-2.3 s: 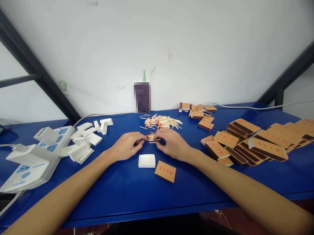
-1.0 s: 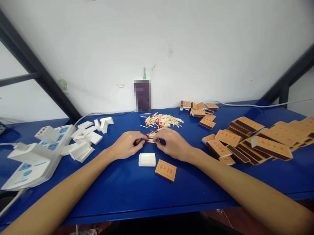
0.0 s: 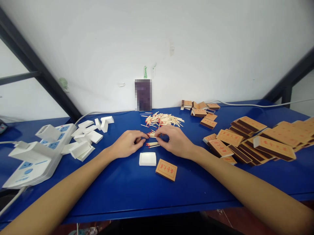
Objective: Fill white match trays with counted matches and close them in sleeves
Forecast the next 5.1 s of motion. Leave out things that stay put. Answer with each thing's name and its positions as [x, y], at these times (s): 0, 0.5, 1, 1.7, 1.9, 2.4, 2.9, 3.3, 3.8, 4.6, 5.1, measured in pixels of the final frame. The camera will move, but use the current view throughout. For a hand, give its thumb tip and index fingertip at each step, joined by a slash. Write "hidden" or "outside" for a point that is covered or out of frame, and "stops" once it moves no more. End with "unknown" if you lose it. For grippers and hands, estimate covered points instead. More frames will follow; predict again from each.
right hand: [159, 138]/[155, 139] [159, 136]/[155, 137] [157, 135]/[153, 136] [157, 135]/[153, 135] [158, 135]/[154, 136] [158, 136]/[154, 135] [157, 136]/[153, 135] [156, 137]/[153, 137] [155, 140]/[155, 142] [157, 137]/[157, 142] [157, 134]/[155, 131]

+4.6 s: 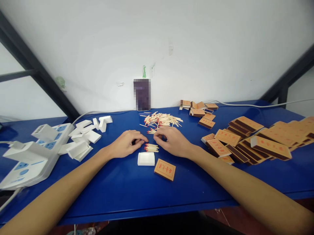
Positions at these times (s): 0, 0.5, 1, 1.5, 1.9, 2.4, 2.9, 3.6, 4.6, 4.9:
left hand: [144, 141]/[148, 143] [142, 137]/[147, 134] [142, 138]/[147, 134] [142, 138]/[148, 132] [144, 142]/[152, 139] [144, 140]/[152, 135] [142, 139]/[150, 133] [142, 139]/[149, 136] stops
right hand: [156, 137]/[156, 142] [156, 134]/[153, 131] [155, 134]/[153, 135] [155, 136]/[151, 135] [154, 137]/[151, 138] [154, 136]/[151, 133] [155, 135]/[153, 136] stops

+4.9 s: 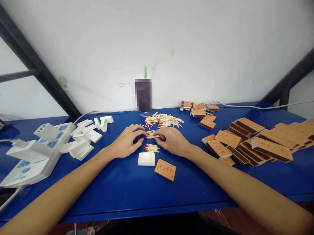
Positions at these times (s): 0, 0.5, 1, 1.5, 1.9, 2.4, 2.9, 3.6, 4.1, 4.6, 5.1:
right hand: [156, 138]/[153, 138] [157, 138]/[156, 140] [161, 138]/[160, 139] [157, 137]/[156, 139] [158, 134]/[155, 135] [159, 135]/[153, 136] [160, 135]/[152, 133] [159, 134]/[152, 133] [158, 135]/[153, 136] [152, 140]/[152, 138] [153, 139]/[153, 138]

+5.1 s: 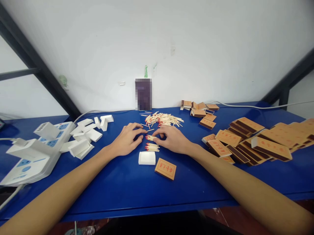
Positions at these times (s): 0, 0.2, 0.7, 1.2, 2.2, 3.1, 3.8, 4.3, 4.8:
right hand: [153, 138]/[153, 138] [154, 139]/[153, 139] [168, 126]/[164, 124] [163, 128]/[162, 129] [157, 130]/[154, 131] [158, 130]/[153, 131] [159, 131]/[154, 133] [159, 131]/[154, 134] [161, 131]/[156, 132]

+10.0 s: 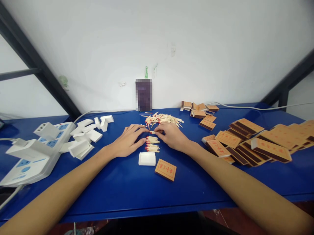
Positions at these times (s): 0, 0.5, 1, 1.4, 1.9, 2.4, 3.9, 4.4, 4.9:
right hand: [157, 132]/[154, 135] [157, 132]/[154, 135] [158, 132]/[155, 134] [158, 133]/[155, 132] [155, 134]/[155, 136] [161, 131]/[160, 134] [163, 130]/[162, 130] [162, 131]/[157, 131] [163, 127]/[158, 126]

